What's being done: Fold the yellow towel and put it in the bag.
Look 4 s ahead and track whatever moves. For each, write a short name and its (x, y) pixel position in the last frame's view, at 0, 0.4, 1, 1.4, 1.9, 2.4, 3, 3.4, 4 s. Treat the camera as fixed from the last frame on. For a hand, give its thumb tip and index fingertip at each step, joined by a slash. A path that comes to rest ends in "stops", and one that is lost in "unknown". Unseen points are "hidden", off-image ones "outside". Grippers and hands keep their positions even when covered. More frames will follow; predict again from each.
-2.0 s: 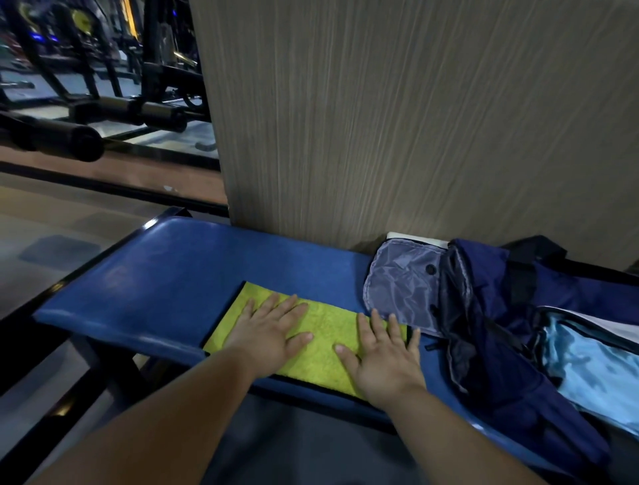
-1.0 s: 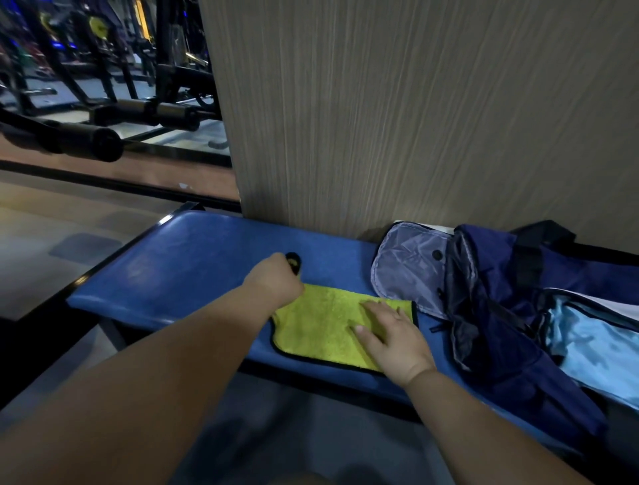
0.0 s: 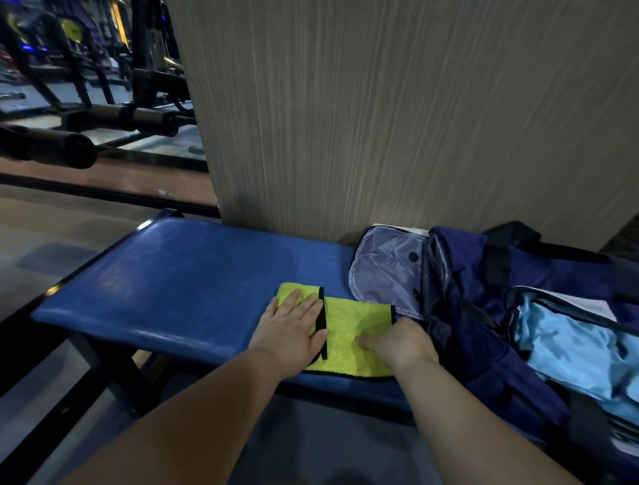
yellow towel with black trim: (339, 335) (339, 334) (314, 330) (310, 316) (313, 320) (379, 333) (598, 341) (583, 353) (580, 360)
left hand: (327, 325)/(320, 294) (334, 344)/(308, 295) (284, 284)/(309, 296) (289, 291)/(291, 275) (302, 317)/(290, 285) (372, 319)/(361, 298) (541, 358)/(522, 320) (519, 393)/(501, 345) (552, 383)/(557, 378)
right hand: (358, 337)/(386, 337) (360, 335)/(383, 326) (338, 295)/(365, 277) (296, 326)/(296, 299) (315, 327)/(338, 298) (378, 329)/(370, 303) (622, 348)/(624, 313) (548, 354)/(551, 319) (540, 381)/(547, 337)

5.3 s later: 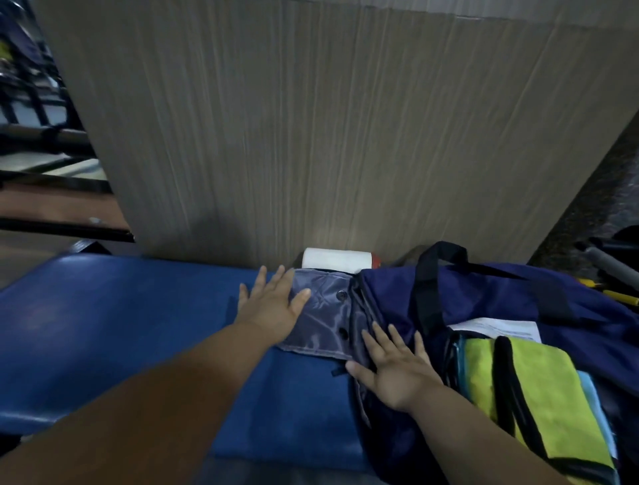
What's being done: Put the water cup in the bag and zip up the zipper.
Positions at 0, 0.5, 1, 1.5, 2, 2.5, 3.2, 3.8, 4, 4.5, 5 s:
navy duffel bag: (489, 370) (489, 370) (489, 370) (489, 370) (499, 369) (501, 360) (497, 374) (363, 350) (350, 355) stops
white water cup with red lid: (340, 261) (340, 261) (343, 267) (336, 256) (335, 313) (400, 322) hidden hidden hidden hidden hidden
left hand: (305, 289)/(291, 266) (347, 258)/(334, 242) (342, 293)/(327, 259) (352, 274)/(315, 260) (352, 325)/(307, 309) (393, 353)/(379, 342) (298, 323)/(264, 311) (195, 280)/(183, 263) (250, 287)/(233, 266) (288, 355)/(289, 323) (276, 412)/(278, 388)
right hand: (346, 362)/(362, 326) (350, 359)/(357, 319) (348, 360)/(358, 318) (349, 360)/(365, 317) (397, 341)/(406, 346) (426, 299)/(432, 314) (388, 326)/(391, 302) (239, 302)/(264, 281) (300, 304)/(302, 277) (457, 382)/(482, 361) (461, 400)/(436, 364)

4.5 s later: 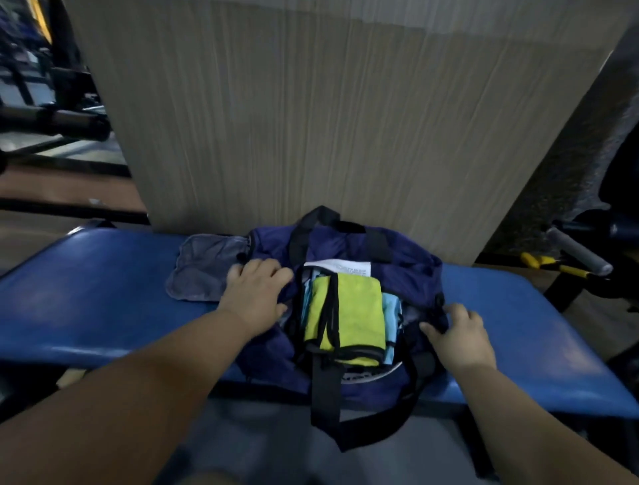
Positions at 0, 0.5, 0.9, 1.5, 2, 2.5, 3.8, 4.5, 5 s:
yellow towel with black trim: (346, 317) (346, 317) (346, 317) (346, 317) (346, 317) (353, 329) (351, 301) stops
left hand: (290, 302)/(291, 279) (282, 342)/(283, 328) (275, 322)/(278, 317) (269, 279)/(271, 275) (272, 319)/(273, 315) (346, 349)/(357, 320) (300, 297)/(271, 269) (268, 266)/(262, 271) (232, 271)/(244, 266)
right hand: (423, 325)/(443, 310) (423, 336)/(407, 311) (449, 347)/(440, 338) (462, 324)/(459, 319) (459, 337)/(442, 338) (403, 360)/(401, 343) (428, 311)/(444, 279) (469, 273)/(467, 277) (365, 268)/(356, 253)

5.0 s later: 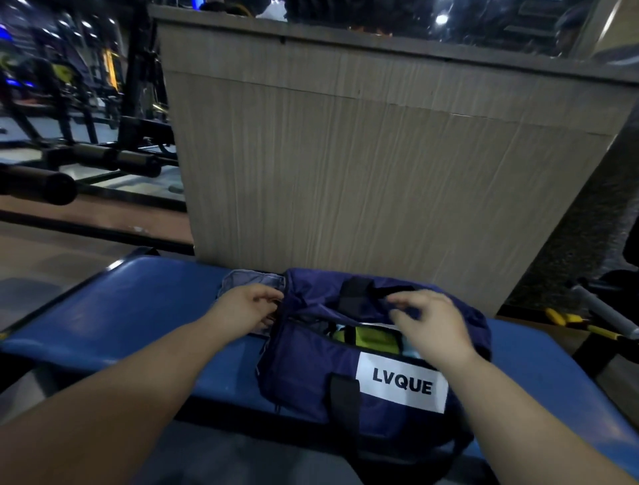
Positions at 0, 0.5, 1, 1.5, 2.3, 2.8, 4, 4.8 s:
navy duffel bag: (371, 355) (372, 357) (386, 362) (371, 357) (374, 349) (365, 347) (374, 343) (419, 346)
left hand: (275, 306)/(284, 301) (245, 303)/(253, 298) (393, 326)/(390, 316) (460, 351)/(458, 336) (513, 328)/(500, 331) (507, 317)/(498, 328) (408, 287)/(407, 298) (317, 281)/(317, 284)
right hand: (393, 313)/(385, 299) (300, 338)/(303, 311) (494, 378)/(492, 370) (484, 376)/(480, 384) (515, 342)/(512, 321) (484, 342)/(479, 323) (453, 332)/(451, 328) (505, 320)/(507, 322)

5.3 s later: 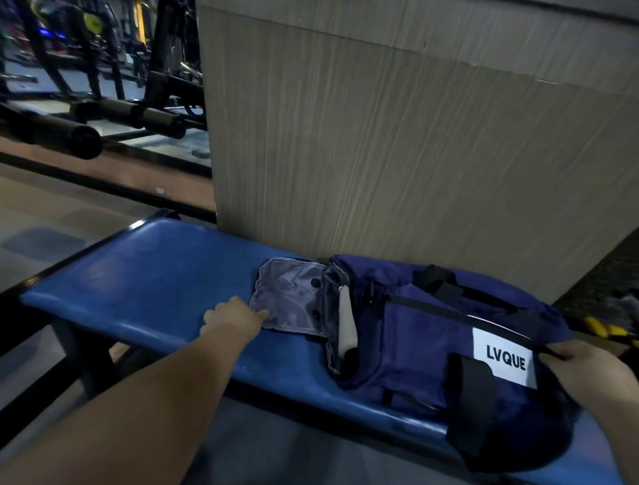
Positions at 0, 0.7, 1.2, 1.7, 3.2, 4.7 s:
left hand: (268, 309)/(236, 309) (304, 292)/(296, 296) (366, 320)/(371, 315) (322, 342)/(318, 326) (308, 346)/(314, 312) (354, 343)/(345, 340)
right hand: (537, 359)/(538, 357) (394, 358)/(404, 311) (481, 301)/(486, 300) (480, 300)/(484, 298) (321, 347)/(325, 326) (378, 330)/(387, 335)

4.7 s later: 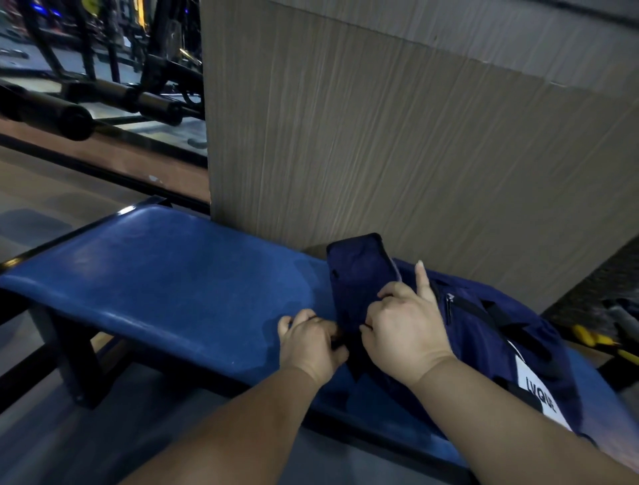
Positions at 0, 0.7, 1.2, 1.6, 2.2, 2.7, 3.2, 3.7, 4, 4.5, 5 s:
navy duffel bag: (454, 345) (428, 341) (421, 343) (414, 341) (407, 336) (412, 336) (397, 339) (392, 339) (410, 336) (451, 350) (436, 351)
left hand: (347, 342)/(338, 338) (375, 305)/(365, 296) (358, 332)/(363, 313) (372, 317)/(369, 312) (387, 282)/(366, 276) (380, 259)/(365, 263) (368, 261)/(359, 274) (365, 275)/(358, 280) (351, 259)/(342, 262) (413, 294)/(380, 275) (389, 275)/(379, 277)
right hand: (373, 329)/(382, 335) (365, 300)/(373, 296) (374, 272)/(378, 269) (372, 272)/(377, 269) (373, 239)/(381, 236) (366, 238)/(375, 233) (345, 239)/(352, 228) (338, 234)/(343, 222) (371, 229)/(381, 219) (534, 369)/(564, 385) (535, 384)/(549, 393)

